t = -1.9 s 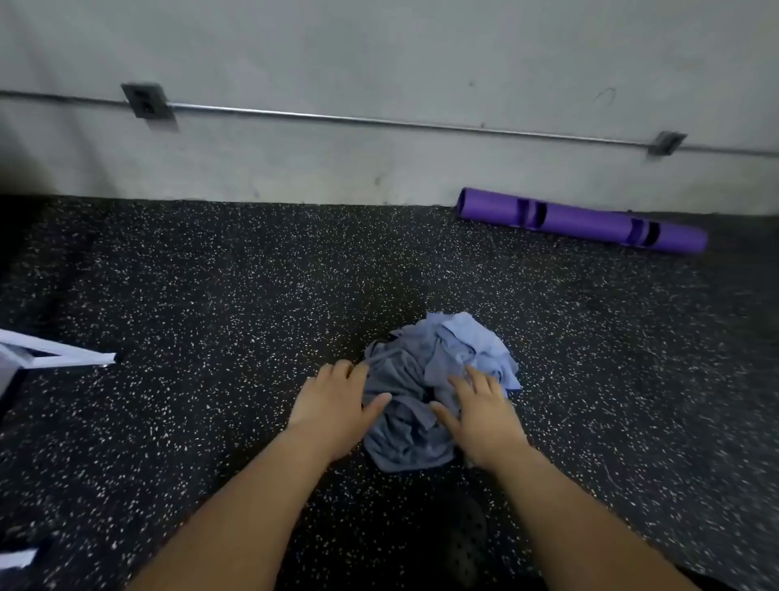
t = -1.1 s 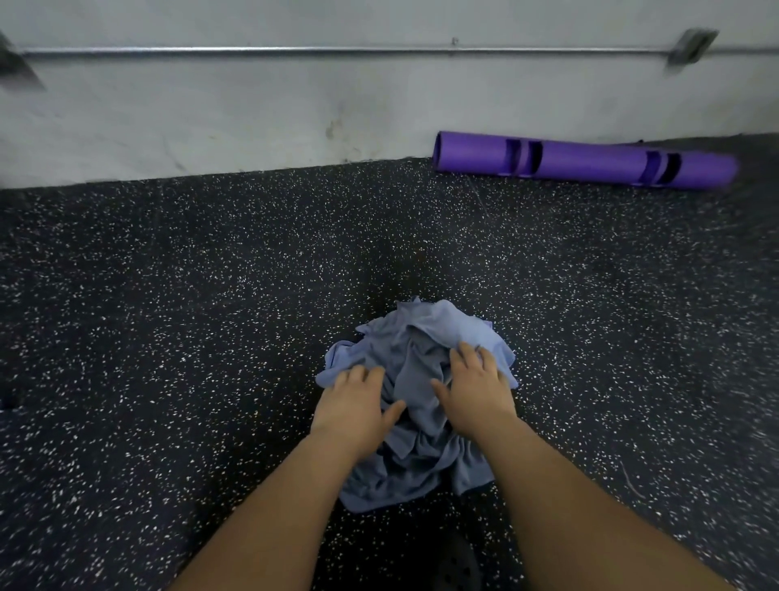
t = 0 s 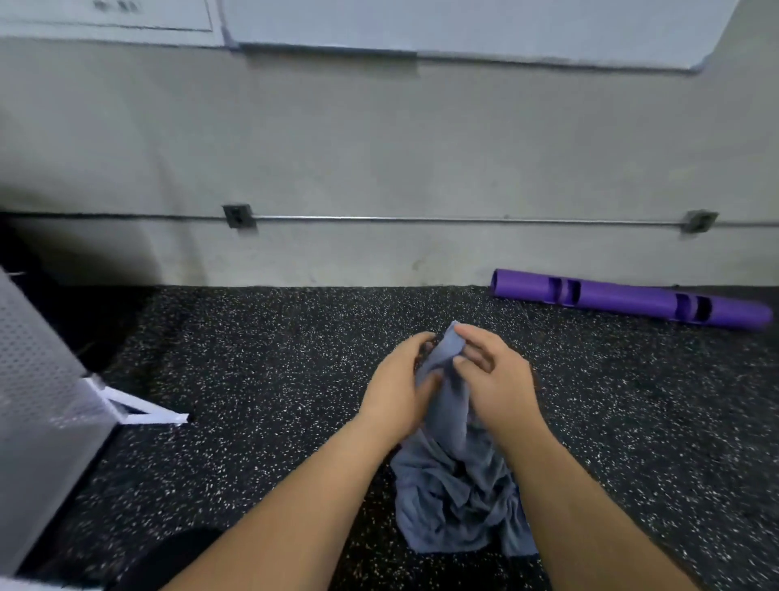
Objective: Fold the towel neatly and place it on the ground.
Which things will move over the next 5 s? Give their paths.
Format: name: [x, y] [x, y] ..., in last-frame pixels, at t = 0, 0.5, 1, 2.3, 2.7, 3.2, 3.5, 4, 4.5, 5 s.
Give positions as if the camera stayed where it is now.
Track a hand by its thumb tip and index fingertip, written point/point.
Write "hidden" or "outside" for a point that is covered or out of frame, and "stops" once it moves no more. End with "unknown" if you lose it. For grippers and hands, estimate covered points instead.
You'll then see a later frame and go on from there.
blue towel: [447, 396] [351, 444] [323, 404] [300, 406] [301, 421] [284, 388] [323, 404] [312, 390] [330, 379] [315, 396]
left hand: [441, 368]/[433, 333] [315, 369]/[321, 338] [274, 366]/[278, 374] [224, 339]/[230, 328] [248, 329]/[261, 315] [236, 310]/[246, 283] [238, 328]/[232, 316] [267, 324]/[259, 356] [232, 334]/[227, 350] [246, 325]/[263, 328]
right hand: [461, 363]/[453, 329] [349, 361]/[344, 336] [334, 343]/[321, 328] [358, 326]/[346, 322] [279, 367]/[269, 353] [285, 367]/[285, 359] [304, 338]/[304, 337] [346, 326]/[334, 312] [407, 306]/[397, 285] [315, 327]/[308, 316]

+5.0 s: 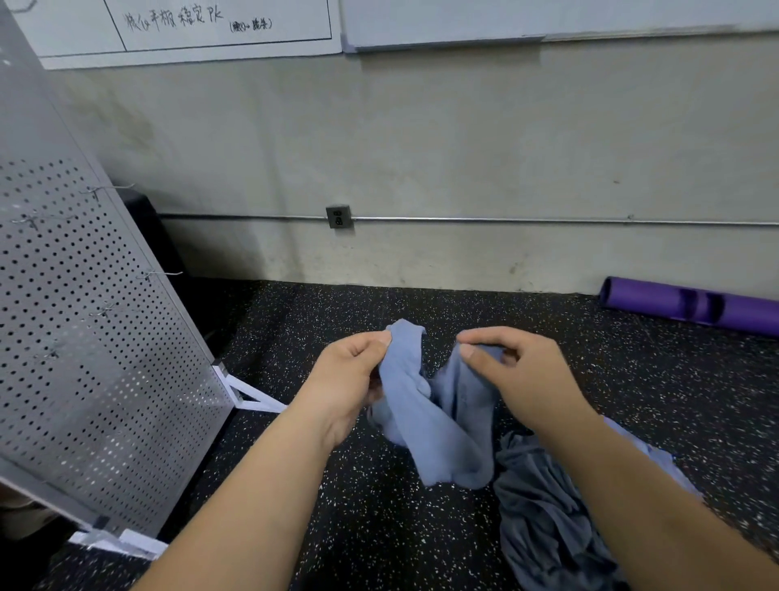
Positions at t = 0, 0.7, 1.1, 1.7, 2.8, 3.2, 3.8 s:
blue towel: [438, 414] [450, 428] [444, 425] [428, 411] [454, 445] [443, 433] [461, 436]
left hand: [386, 341]/[403, 346] [435, 358]/[433, 356] [424, 361]/[435, 353] [382, 351]/[388, 335] [457, 372]/[453, 357] [450, 354]/[449, 353] [452, 365]/[449, 356]
right hand: [467, 351]/[460, 339] [452, 350]/[451, 355] [471, 363]/[459, 339] [423, 385]/[432, 369] [472, 359]/[471, 349] [473, 352]/[466, 335] [462, 358]/[462, 343]

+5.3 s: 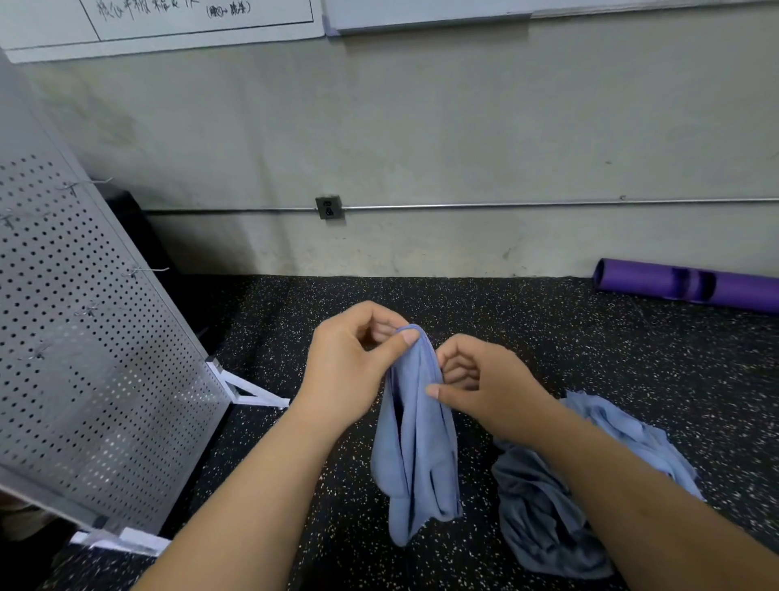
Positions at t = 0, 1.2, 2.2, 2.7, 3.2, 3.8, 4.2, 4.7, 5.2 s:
blue towel: [416, 433] [368, 373] [349, 376] [382, 375] [435, 367] [456, 371] [467, 372] [463, 364] [482, 372]
left hand: [410, 336]/[406, 332] [327, 279]/[323, 278] [252, 283]/[252, 286] [260, 308]/[256, 302] [312, 337]/[312, 331] [326, 328]/[325, 325] [335, 330]/[333, 320] [333, 328]/[333, 327] [349, 342]/[352, 333]
right hand: [431, 392]/[437, 374] [397, 454]/[394, 446] [440, 393]/[452, 407] [500, 349]/[498, 337] [564, 311]/[567, 302] [591, 295]/[590, 295] [602, 296]/[608, 285] [599, 301]/[603, 278] [610, 289]/[617, 289]

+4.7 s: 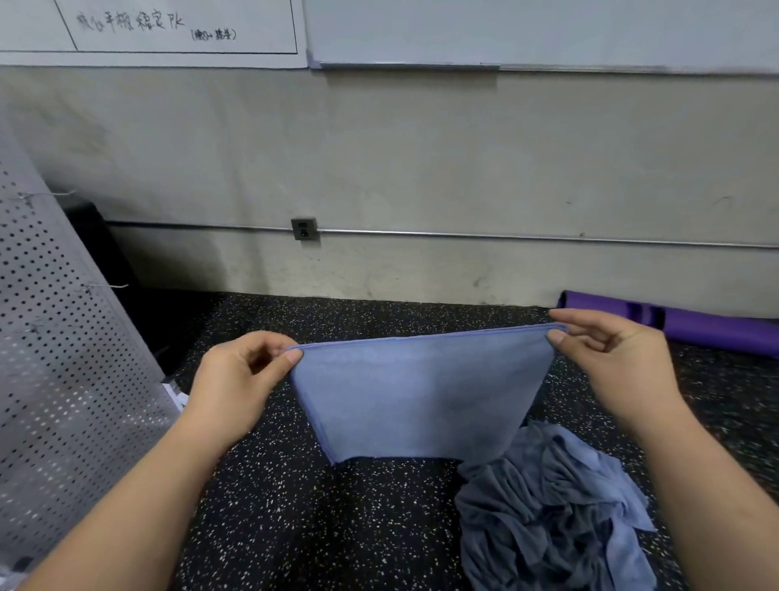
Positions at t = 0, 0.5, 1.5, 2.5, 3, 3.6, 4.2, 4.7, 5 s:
blue towel: [422, 395] [440, 403] [420, 382] [407, 390] [402, 429] [401, 438] [397, 457] [380, 440] [379, 431]
left hand: [294, 355]/[295, 354] [310, 370]/[313, 361] [291, 338]/[296, 339] [291, 334]/[296, 343] [343, 348]/[345, 354] [389, 374]/[393, 371] [389, 375]/[394, 373] [375, 373]/[379, 364] [368, 377]/[377, 367]
right hand: [551, 336]/[554, 315] [561, 326]/[567, 326] [544, 333]/[546, 325] [523, 337]/[528, 337] [464, 347]/[466, 349] [417, 373]/[413, 366] [402, 386]/[398, 371] [423, 389]/[410, 369] [418, 418]/[412, 389]

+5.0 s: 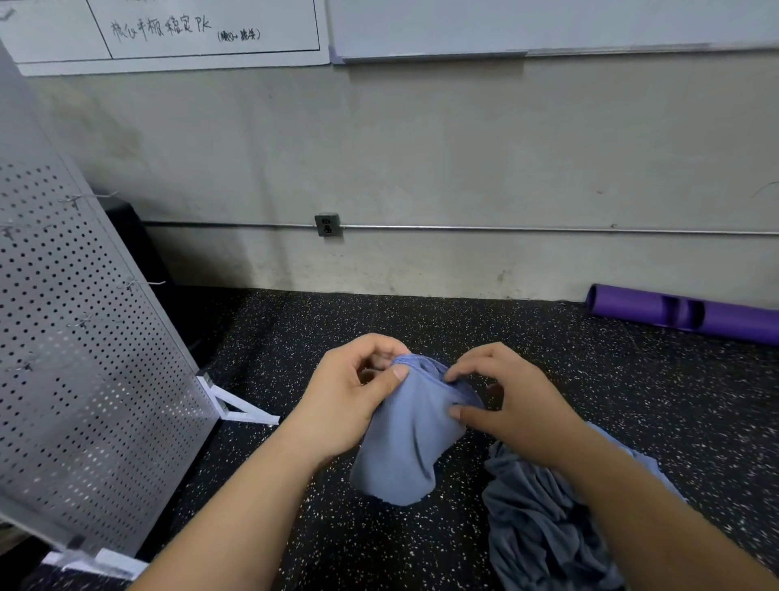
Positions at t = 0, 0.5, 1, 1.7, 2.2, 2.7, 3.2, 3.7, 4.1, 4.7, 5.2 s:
blue towel: [411, 424] [412, 420] [422, 411] [408, 416] [404, 422] [405, 429] [414, 420] [420, 427] [420, 418] [432, 424] [432, 396]
left hand: [400, 371]/[410, 361] [387, 356]/[392, 343] [366, 351]/[368, 341] [368, 361]/[372, 350] [385, 369]/[390, 357] [390, 374]/[396, 361] [377, 368]/[382, 360] [377, 368]/[382, 362] [371, 360]/[375, 356] [385, 357]/[388, 354] [368, 343]/[372, 346]
right hand: [450, 412]/[444, 383] [451, 436]/[458, 423] [474, 385]/[486, 381] [481, 387]/[485, 393] [476, 400]/[486, 391] [486, 402]/[491, 398] [496, 386]/[500, 387] [507, 385]/[493, 393] [493, 395]/[497, 389] [505, 370]/[503, 366] [505, 363]/[502, 356]

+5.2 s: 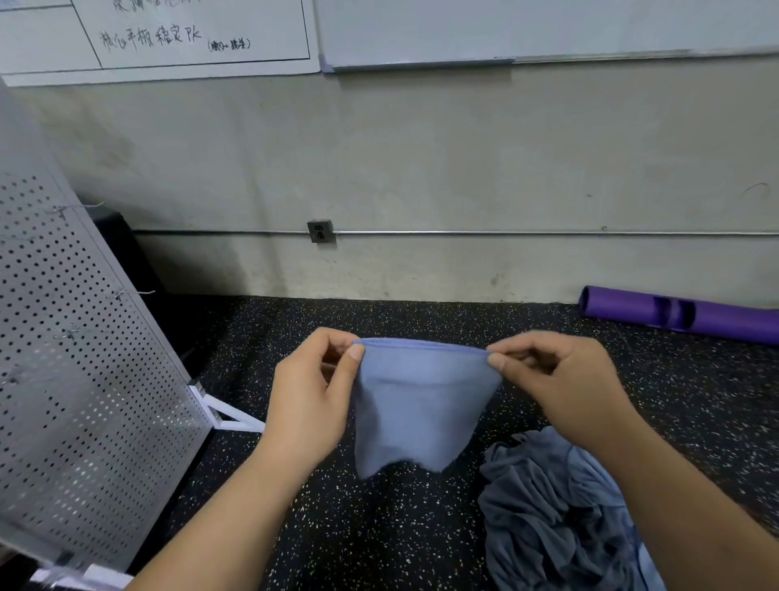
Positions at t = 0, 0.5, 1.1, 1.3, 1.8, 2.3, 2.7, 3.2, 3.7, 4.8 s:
blue towel: [421, 402] [416, 427] [425, 439] [419, 425] [419, 466] [397, 388] [383, 390] [380, 389] [391, 387] [406, 373]
left hand: [356, 350]/[361, 354] [383, 361]/[392, 350] [386, 388]/[411, 359] [404, 382]/[421, 356] [372, 362]/[379, 358] [297, 318]/[302, 311] [288, 313]/[292, 307] [287, 313]/[291, 306] [299, 313]/[300, 307] [306, 316]/[306, 311]
right hand: [493, 368]/[491, 361] [492, 358]/[491, 345] [409, 415]/[425, 384] [427, 407]/[420, 390] [425, 443]/[439, 443] [481, 405]/[485, 385] [485, 424]/[494, 411] [483, 420]/[494, 407] [496, 396]/[503, 394] [524, 367]/[523, 362]

